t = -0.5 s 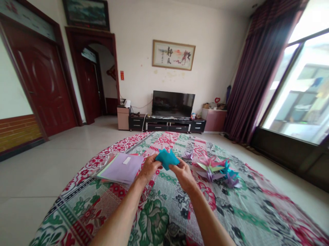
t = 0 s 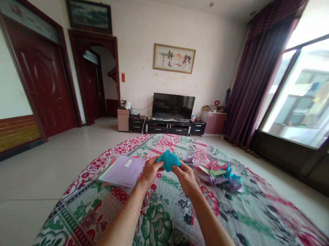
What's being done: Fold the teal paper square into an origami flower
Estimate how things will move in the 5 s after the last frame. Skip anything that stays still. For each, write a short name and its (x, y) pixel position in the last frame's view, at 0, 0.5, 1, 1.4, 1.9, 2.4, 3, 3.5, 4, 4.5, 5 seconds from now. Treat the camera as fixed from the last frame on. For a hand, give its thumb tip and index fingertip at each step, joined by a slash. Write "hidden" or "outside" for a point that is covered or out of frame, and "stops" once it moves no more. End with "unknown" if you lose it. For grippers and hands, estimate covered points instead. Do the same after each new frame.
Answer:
teal paper square: (168, 161) (173, 161) (170, 159) (172, 157) (176, 159) (175, 158) (176, 158) (178, 159) (177, 160) (175, 159) (174, 159)
left hand: (164, 162)/(165, 160) (170, 168)/(170, 159) (166, 162)/(164, 160) (167, 161)/(163, 160) (171, 164)/(166, 163) (171, 163)/(168, 162) (170, 162)/(165, 156) (170, 165)/(169, 154) (172, 166)/(174, 162) (171, 164)/(169, 159) (170, 163)/(169, 163)
right hand: (174, 166)/(172, 164) (177, 167)/(176, 167) (174, 166)/(174, 164) (176, 163)/(177, 159) (179, 162)/(180, 161) (180, 164)/(181, 163) (184, 164)/(186, 165) (184, 165)/(187, 166) (184, 165)/(186, 165) (183, 164)/(185, 164) (181, 163)/(184, 161)

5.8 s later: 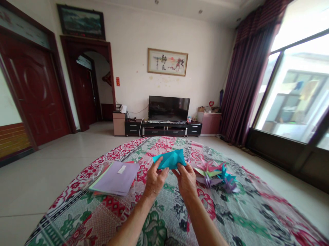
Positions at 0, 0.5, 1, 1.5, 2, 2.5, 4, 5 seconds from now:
teal paper square: (170, 159) (170, 160) (171, 161) (167, 162) (171, 159) (176, 154) (174, 155) (179, 158)
left hand: (168, 169)/(164, 157) (160, 168)/(164, 160) (166, 172)/(166, 172) (162, 171)/(163, 169) (166, 163)/(161, 150) (168, 166)/(167, 163) (165, 163)/(168, 166) (173, 169)/(177, 167)
right hand: (179, 164)/(182, 164) (178, 164)/(181, 163) (178, 163)/(180, 163) (172, 164)/(174, 164) (175, 162)/(176, 162) (181, 159)/(184, 163) (175, 162)/(177, 162) (179, 164)/(180, 164)

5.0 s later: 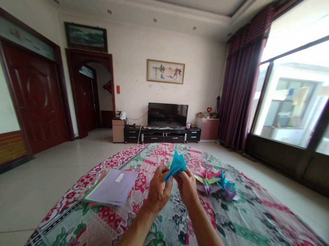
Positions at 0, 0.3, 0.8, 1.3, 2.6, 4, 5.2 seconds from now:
teal paper square: (177, 165) (175, 166) (177, 165) (166, 165) (162, 165) stops
left hand: (171, 177)/(175, 174) (169, 177)/(173, 180) (173, 179)/(176, 174) (166, 169)/(168, 171) (163, 167)/(163, 166) (155, 169)/(160, 167) (162, 170)/(160, 165)
right hand: (177, 170)/(178, 170) (177, 172)/(178, 173) (178, 171)/(180, 172) (171, 171)/(170, 168) (169, 168)/(167, 173) (161, 169)/(160, 169) (171, 170)/(168, 165)

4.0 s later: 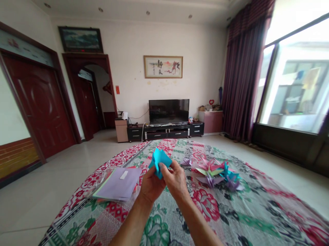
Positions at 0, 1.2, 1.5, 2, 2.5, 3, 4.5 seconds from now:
teal paper square: (160, 161) (161, 161) (161, 161) (161, 159) (160, 155) (173, 156) (164, 163)
left hand: (157, 164)/(161, 162) (163, 165)/(161, 161) (163, 164)/(162, 159) (164, 163)/(163, 159) (163, 162)/(164, 159) (169, 164)/(165, 154) (166, 163)/(161, 154)
right hand: (162, 164)/(162, 164) (172, 164)/(168, 160) (173, 162)/(167, 162) (170, 162)/(170, 156) (164, 171)/(163, 159) (171, 163)/(171, 163) (171, 170)/(168, 163)

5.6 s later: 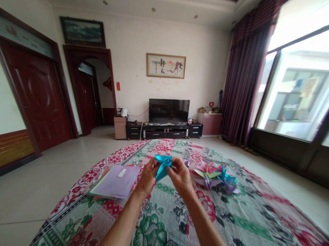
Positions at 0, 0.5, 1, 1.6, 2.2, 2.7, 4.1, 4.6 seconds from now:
left hand: (163, 163)/(163, 156) (167, 168)/(166, 165) (162, 164)/(160, 162) (163, 165)/(161, 165) (158, 163)/(155, 161) (154, 167)/(145, 157) (158, 171)/(155, 165) (159, 172)/(157, 170)
right hand: (167, 167)/(170, 161) (171, 163)/(176, 160) (170, 163)/(173, 157) (167, 168)/(167, 163) (174, 163)/(175, 162) (172, 171)/(174, 165) (177, 173)/(177, 171) (177, 172)/(178, 171)

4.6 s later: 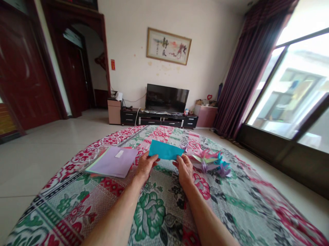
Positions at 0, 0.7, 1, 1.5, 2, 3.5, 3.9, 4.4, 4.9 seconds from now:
teal paper square: (166, 151) (167, 159) (168, 165) (165, 161) (163, 162) (162, 163) (160, 165) (160, 165) (162, 157)
left hand: (159, 155)/(157, 153) (159, 164)/(161, 162) (156, 167)/(161, 169) (153, 163)/(152, 151) (162, 164)/(164, 163) (145, 166)/(154, 158) (145, 165)/(153, 158) (145, 163)/(152, 154) (158, 159)/(164, 149)
right hand: (178, 156)/(177, 155) (182, 160)/(181, 151) (183, 166)/(176, 163) (175, 162)/(177, 151) (174, 162)/(172, 153) (178, 168)/(173, 165) (172, 164)/(173, 160) (171, 165)/(171, 161) (174, 158)/(172, 157)

